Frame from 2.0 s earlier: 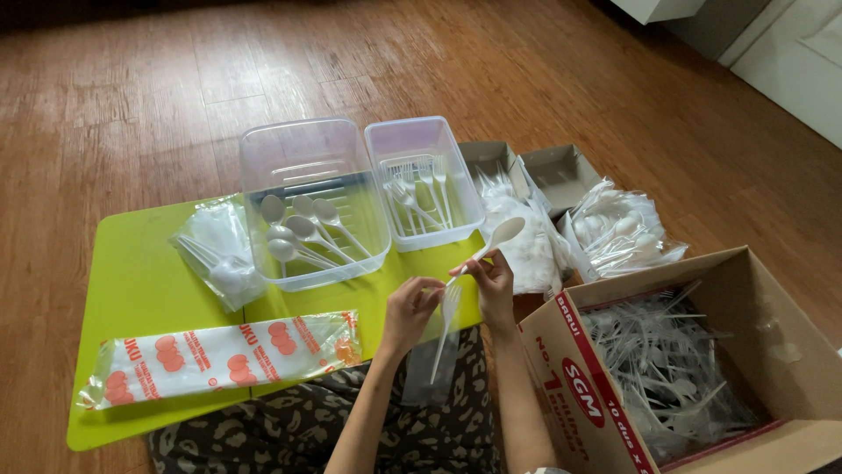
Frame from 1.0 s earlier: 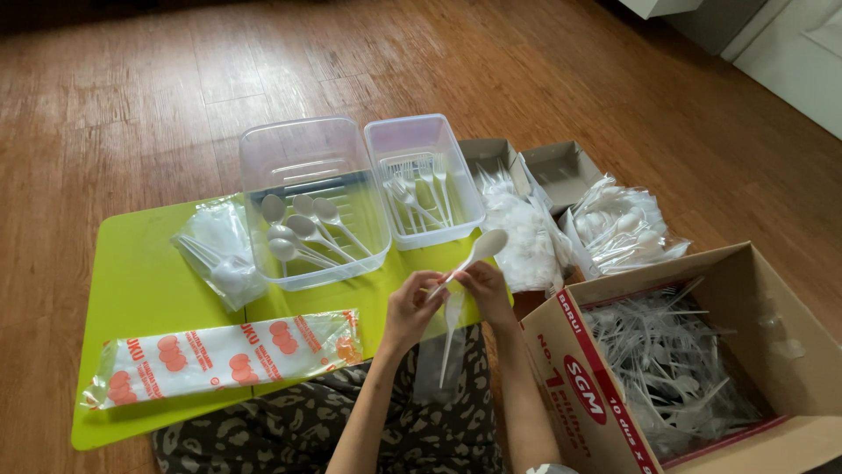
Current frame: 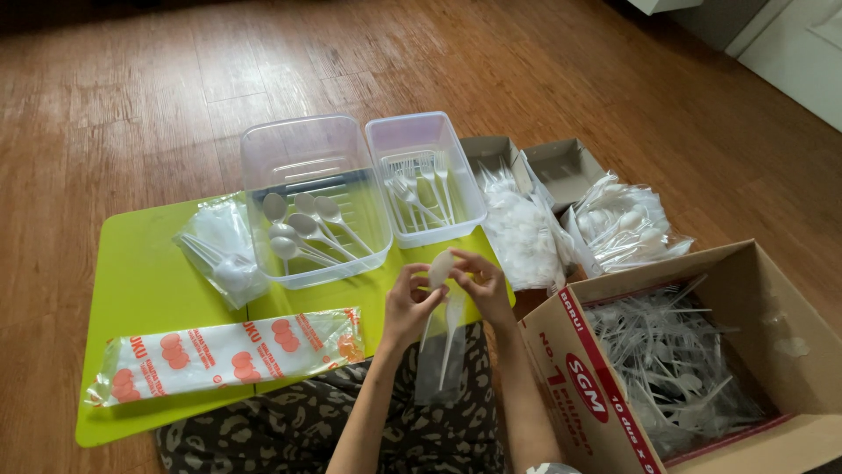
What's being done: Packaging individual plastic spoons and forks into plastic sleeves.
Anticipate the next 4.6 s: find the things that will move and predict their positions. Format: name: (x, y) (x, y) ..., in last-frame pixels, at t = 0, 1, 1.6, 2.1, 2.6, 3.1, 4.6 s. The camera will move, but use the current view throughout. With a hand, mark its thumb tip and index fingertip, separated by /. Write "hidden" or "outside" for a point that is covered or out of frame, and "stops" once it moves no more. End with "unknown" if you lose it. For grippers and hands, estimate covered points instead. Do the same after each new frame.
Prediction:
white plastic spoon: (435, 290) (431, 310) (408, 315) (384, 313) (326, 317) (114, 221) (231, 250)
white plastic fork: (450, 338) (437, 317) (420, 308) (399, 299) (339, 307) (134, 209) hidden
clear plastic sleeve: (441, 348) (433, 321) (414, 311) (392, 309) (334, 313) (127, 216) (229, 247)
left hand: (446, 289)/(432, 267) (426, 278)/(424, 262) (379, 268)/(363, 256) (339, 275)/(317, 267) (293, 276)/(270, 254) (80, 161)/(80, 148) (310, 326)/(310, 325)
right hand: (450, 272)/(449, 250) (416, 318)/(416, 268) (384, 315)/(416, 312) (404, 337)/(420, 325) (422, 315)/(428, 312) (431, 306)/(429, 308) (358, 340)/(361, 326)

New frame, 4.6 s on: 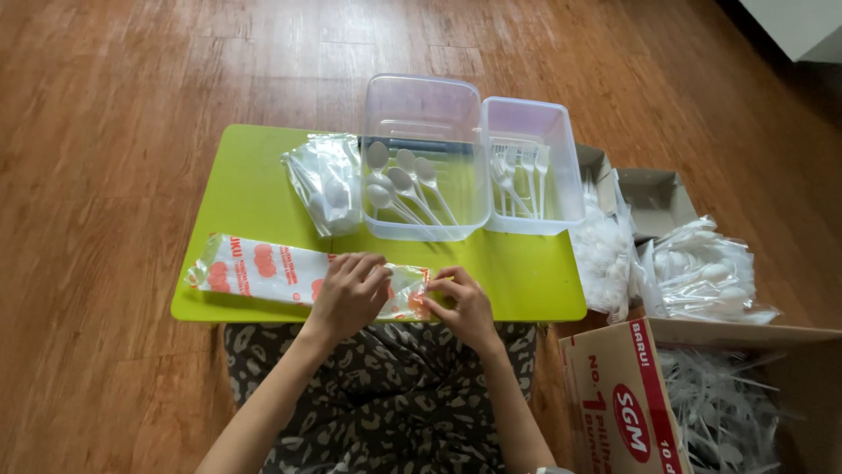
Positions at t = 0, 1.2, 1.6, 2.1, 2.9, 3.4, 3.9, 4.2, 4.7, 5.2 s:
clear plastic sleeve: hidden hidden (444, 308) (521, 345) (519, 296) (516, 302) (519, 298) (514, 309) (514, 317) (514, 318)
white plastic fork: hidden hidden hidden hidden hidden hidden (542, 149) (591, 231) (580, 258) (557, 259)
left hand: (386, 277)/(387, 275) (387, 286)/(386, 280) (388, 286)/(388, 280) (397, 286)/(395, 283) (523, 280)/(520, 258) (520, 281)/(523, 262) (519, 277)/(522, 266) (526, 287)/(527, 278) (530, 297)/(531, 292) (529, 295)/(531, 291)
right hand: (421, 304)/(426, 292) (444, 331)/(426, 310) (466, 321)/(469, 319) (562, 334)/(553, 325) (554, 203)/(563, 188) (511, 196)/(527, 170) (535, 174)/(539, 173) (586, 233)/(597, 227) (581, 263)/(583, 253) (568, 259)/(567, 243)

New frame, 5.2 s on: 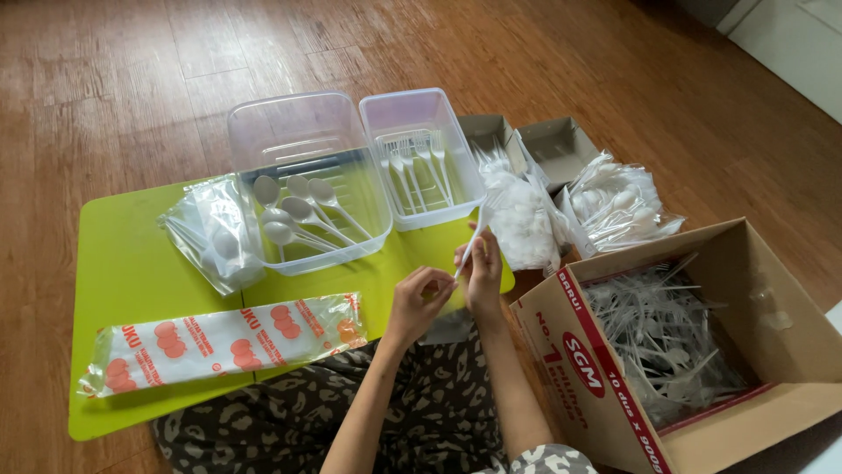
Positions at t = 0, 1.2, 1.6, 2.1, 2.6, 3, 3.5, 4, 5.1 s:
clear plastic sleeve: (447, 312) (443, 316) (442, 339) (436, 334) (438, 333) (445, 337) (443, 342) (444, 348) (441, 339)
white plastic fork: (472, 241) (447, 290) (444, 316) (440, 327) (442, 325) (448, 329) (447, 334) (448, 337) (446, 329)
white plastic spoon: hidden hidden hidden hidden hidden hidden (326, 197) (405, 181) (492, 234)
left hand: (455, 285)/(456, 281) (435, 272)/(430, 263) (432, 272)/(430, 264) (421, 277)/(419, 257) (426, 273)/(418, 250) (431, 274)/(425, 277) (426, 277)/(425, 261) (433, 283)/(430, 270) (444, 284)/(437, 278)
right hand: (481, 239)/(477, 223) (442, 256)/(438, 257) (407, 225)/(408, 209) (307, 249)/(303, 212) (324, 241)/(317, 203) (327, 231)/(325, 209) (336, 222)/(334, 221) (383, 206)/(396, 180) (487, 248)/(492, 235)

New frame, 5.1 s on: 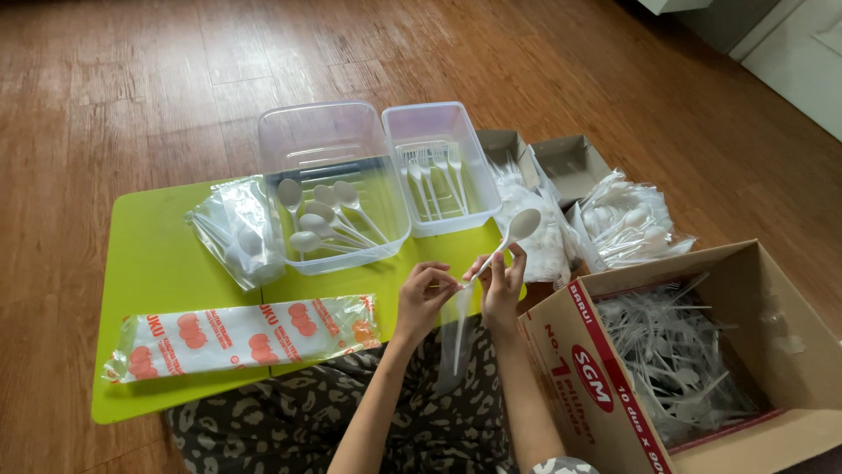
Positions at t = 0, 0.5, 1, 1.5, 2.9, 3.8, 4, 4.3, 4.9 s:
clear plastic sleeve: (455, 338) (452, 344) (454, 344) (453, 347) (459, 334) (448, 316) (449, 311) (440, 314) (422, 317)
white plastic fork: (460, 329) (459, 335) (459, 338) (457, 340) (464, 328) (450, 313) (453, 306) (446, 308) (429, 314)
white plastic spoon: (508, 240) (499, 241) (483, 246) (471, 256) (450, 316) (443, 316) (444, 309) (435, 313) (412, 310)
left hand: (460, 286)/(453, 280) (462, 293)/(456, 285) (460, 290)/(454, 285) (461, 295)/(456, 287) (453, 277)/(447, 271) (449, 273)/(450, 263) (441, 272)/(444, 252) (440, 264)/(432, 241) (376, 255)/(357, 236)
right hand: (503, 253)/(508, 241) (490, 256)/(496, 246) (471, 263)/(476, 261) (474, 261)/(486, 239) (477, 267)/(457, 263) (439, 303)/(449, 293) (442, 302)/(444, 292) (438, 310)/(443, 298) (421, 317)/(417, 292)

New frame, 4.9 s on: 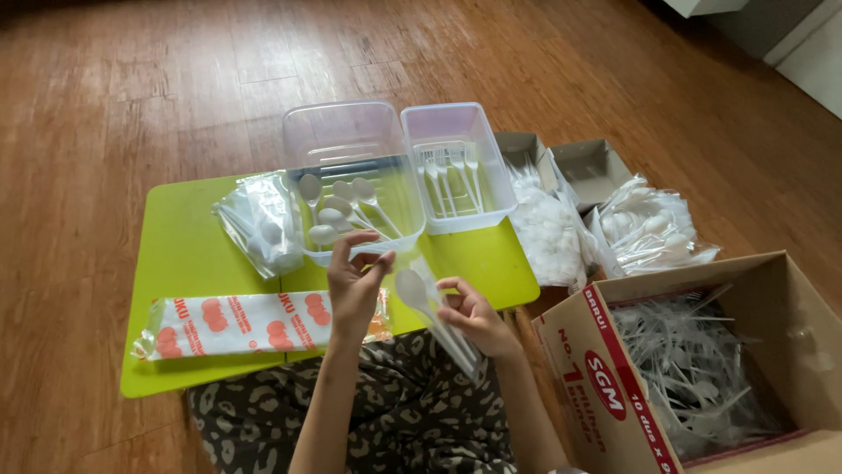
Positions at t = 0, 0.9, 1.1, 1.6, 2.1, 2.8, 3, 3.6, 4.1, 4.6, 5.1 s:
clear plastic sleeve: (435, 316) (398, 285) (409, 288) (391, 295) (386, 296) (334, 327) (317, 326) (320, 329) (336, 333) (355, 336) (349, 321)
white plastic fork: (443, 313) (417, 283) (417, 287) (404, 296) (392, 298) (344, 323) (332, 323) (333, 326) (348, 326) (362, 329) (366, 317)
white plastic spoon: (426, 308) (393, 281) (403, 286) (389, 290) (384, 293) (330, 321) (312, 322) (312, 329) (329, 334) (346, 335) (345, 327)
left hand: (393, 253)/(375, 234) (406, 333)/(408, 333) (397, 336)/(408, 326) (386, 338)/(385, 332) (382, 337)/(384, 332) (333, 299)/(333, 298) (289, 295)/(291, 300) (296, 316)/(279, 306) (312, 329)/(307, 321) (333, 346)/(331, 323) (303, 304)/(304, 292)
right hand: (435, 316)/(432, 291) (408, 309)/(412, 302) (410, 304)/(412, 297) (389, 347)/(399, 297) (378, 341)/(378, 322) (362, 366)/(354, 333) (357, 349)/(357, 336) (361, 338)/(361, 333) (382, 332)/(381, 331) (399, 323)/(395, 321) (404, 331)/(408, 314)

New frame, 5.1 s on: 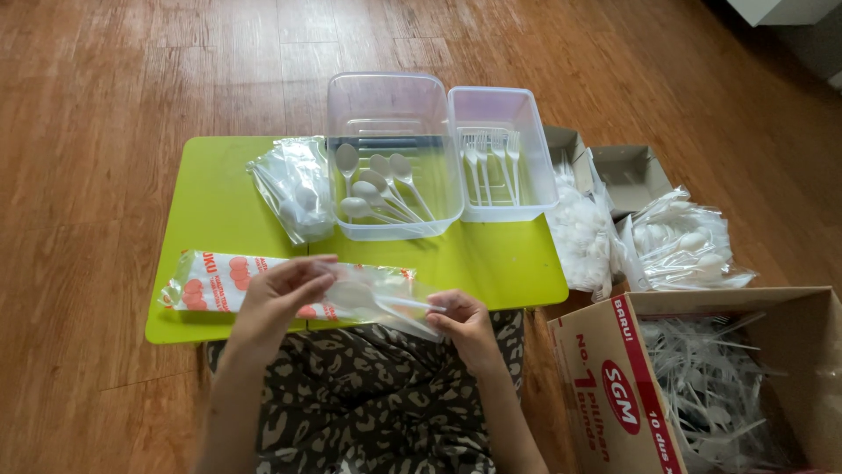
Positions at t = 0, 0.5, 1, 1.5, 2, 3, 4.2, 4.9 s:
clear plastic sleeve: (375, 299) (371, 288) (242, 165) (262, 188) (253, 192) (240, 185) (363, 339) (360, 313)
white plastic fork: (392, 298) (391, 287) (250, 164) hidden hidden hidden (356, 336) (352, 309)
white plastic spoon: (370, 304) (370, 291) (240, 166) (262, 197) (254, 209) (237, 192) (367, 345) (369, 315)
left hand: (334, 276)/(335, 264) (333, 272)/(330, 242) (210, 144)/(207, 129) (267, 222)/(276, 216) (264, 245)/(257, 222) (243, 221)/(223, 213) (389, 336)/(383, 326) (364, 314)/(366, 279)
right hand: (426, 316)/(432, 299) (430, 308)/(432, 298) (473, 280)/(468, 278) (470, 281)/(459, 277) (436, 297)/(435, 287) (424, 297)/(425, 288) (436, 379)/(446, 374) (407, 346)/(421, 328)

